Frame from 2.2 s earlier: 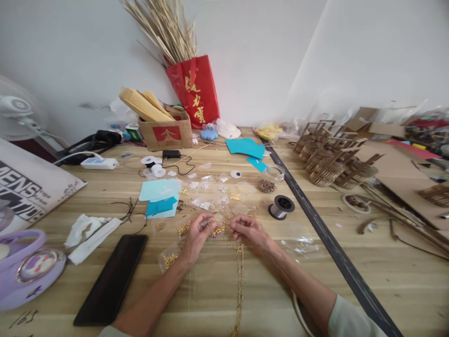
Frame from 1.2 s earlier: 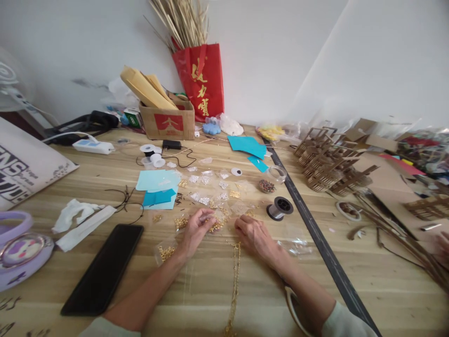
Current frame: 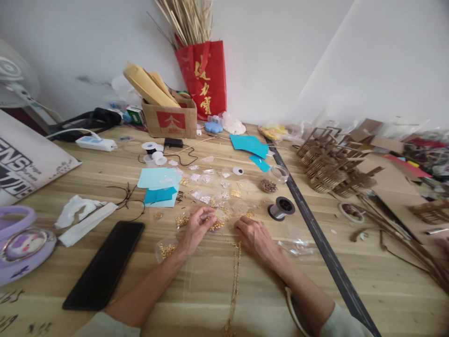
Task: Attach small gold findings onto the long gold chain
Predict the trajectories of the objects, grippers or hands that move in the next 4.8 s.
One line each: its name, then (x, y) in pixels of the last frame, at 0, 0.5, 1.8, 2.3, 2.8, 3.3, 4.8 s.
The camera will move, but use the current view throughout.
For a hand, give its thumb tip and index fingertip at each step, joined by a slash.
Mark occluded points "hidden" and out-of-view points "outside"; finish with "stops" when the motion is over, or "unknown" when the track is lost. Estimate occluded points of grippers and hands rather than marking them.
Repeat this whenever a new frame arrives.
left hand: (219, 217)/(215, 213) (219, 218)/(215, 213) (219, 218)/(216, 211) (219, 220)/(213, 212) (222, 223)/(218, 212) (223, 223)/(218, 210) (222, 226)/(221, 226)
right hand: (241, 230)/(239, 235) (242, 229)/(239, 232) (245, 233)/(237, 234) (246, 232)/(238, 233) (245, 231)/(238, 233) (233, 228)/(229, 224) (229, 227)/(227, 229)

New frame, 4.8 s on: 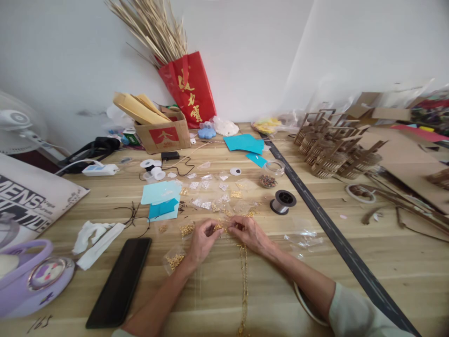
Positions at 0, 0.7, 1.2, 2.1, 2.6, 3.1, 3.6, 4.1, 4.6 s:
left hand: (224, 230)/(223, 230) (223, 232)/(224, 230) (224, 232)/(224, 229) (224, 232)/(222, 233) (224, 231)/(223, 219) (222, 224)/(220, 215) (224, 227)/(222, 224) (227, 236)/(226, 234) (218, 225)/(216, 226)
right hand: (231, 229)/(230, 232) (231, 232)/(229, 234) (232, 232)/(229, 234) (232, 233)/(228, 234) (229, 230)/(228, 229) (227, 227)/(227, 220) (227, 224)/(225, 221) (224, 230)/(222, 224) (232, 221)/(227, 216)

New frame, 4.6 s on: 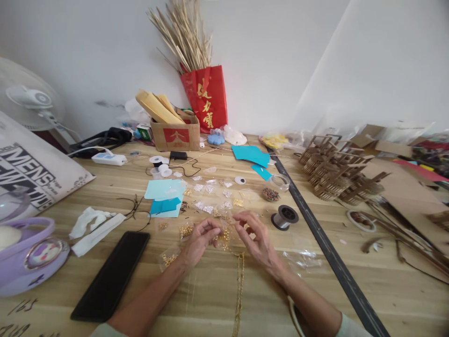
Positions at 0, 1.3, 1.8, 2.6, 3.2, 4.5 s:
long gold chain: (240, 292) (240, 292) (240, 292) (240, 292) (240, 292) (241, 281)
small clear bag of gold findings: (219, 227) (210, 213) (193, 195) hidden hidden hidden
left hand: (221, 230)/(218, 231) (211, 216)/(213, 215) (189, 205)/(194, 207) (186, 207)/(197, 203) (238, 234)/(241, 241) (237, 236)/(235, 239)
right hand: (237, 227)/(231, 222) (238, 229)/(234, 230) (247, 234)/(246, 241) (250, 237)/(243, 242) (240, 236)/(239, 240) (241, 246)/(233, 238)

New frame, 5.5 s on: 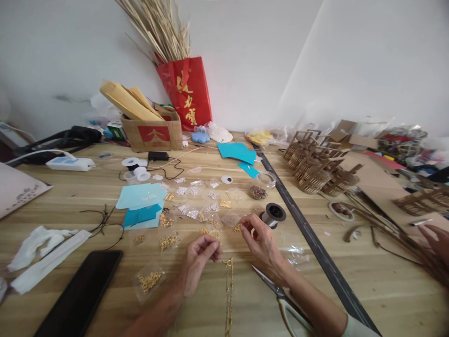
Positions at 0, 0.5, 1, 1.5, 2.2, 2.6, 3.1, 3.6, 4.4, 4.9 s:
long gold chain: (229, 297) (230, 297) (230, 298) (229, 303) stops
left hand: (221, 244)/(219, 249) (215, 237)/(212, 242) stops
right hand: (243, 227)/(241, 229) (236, 237)/(239, 244) (240, 237)/(241, 244) (241, 234)/(244, 241) (247, 233)/(249, 239) (249, 234)/(251, 241) (250, 236)/(253, 243) (252, 237)/(251, 243) (254, 233)/(256, 240) (254, 232)/(255, 238)

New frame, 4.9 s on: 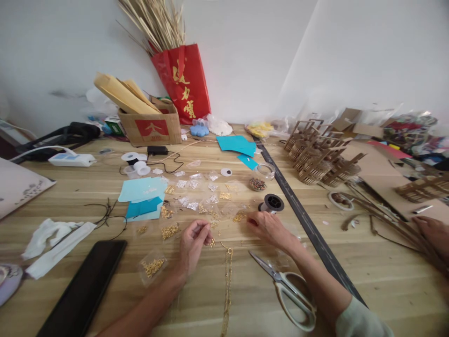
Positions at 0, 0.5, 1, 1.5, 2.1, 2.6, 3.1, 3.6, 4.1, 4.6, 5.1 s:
long gold chain: (228, 287) (228, 287) (228, 286) (228, 287) (228, 288) (227, 293) (226, 297) (226, 298) (225, 298) (227, 297) (228, 294)
right hand: (252, 222)/(253, 228) (247, 225)/(247, 227) (242, 227)/(244, 226) (241, 228)/(243, 227) (241, 234)/(243, 234) (237, 237)/(239, 238) (232, 241)/(235, 243) (243, 245)/(245, 248) (234, 233)/(236, 237) (245, 220)/(244, 220) (243, 224)/(241, 223)

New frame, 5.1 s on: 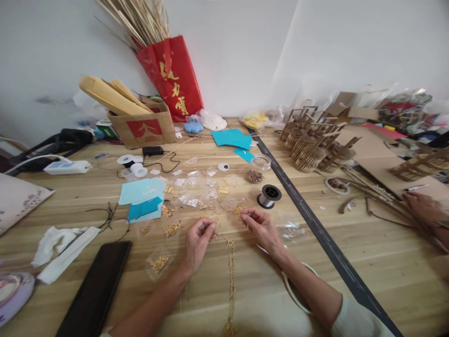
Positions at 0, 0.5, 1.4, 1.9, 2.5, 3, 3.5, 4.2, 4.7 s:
left hand: (217, 224)/(216, 226) (220, 227)/(220, 229) (223, 231)/(224, 235) (223, 229)/(223, 231) (224, 229)/(224, 232) (224, 230)/(225, 233) (224, 230)/(225, 234) (225, 230)/(227, 235) (226, 232)/(227, 237)
right hand: (242, 216)/(241, 215) (236, 227)/(236, 231) (232, 238)/(233, 241) (235, 228)/(234, 232) (235, 227)/(233, 231) (234, 228)/(231, 232) (234, 229)/(231, 233) stops

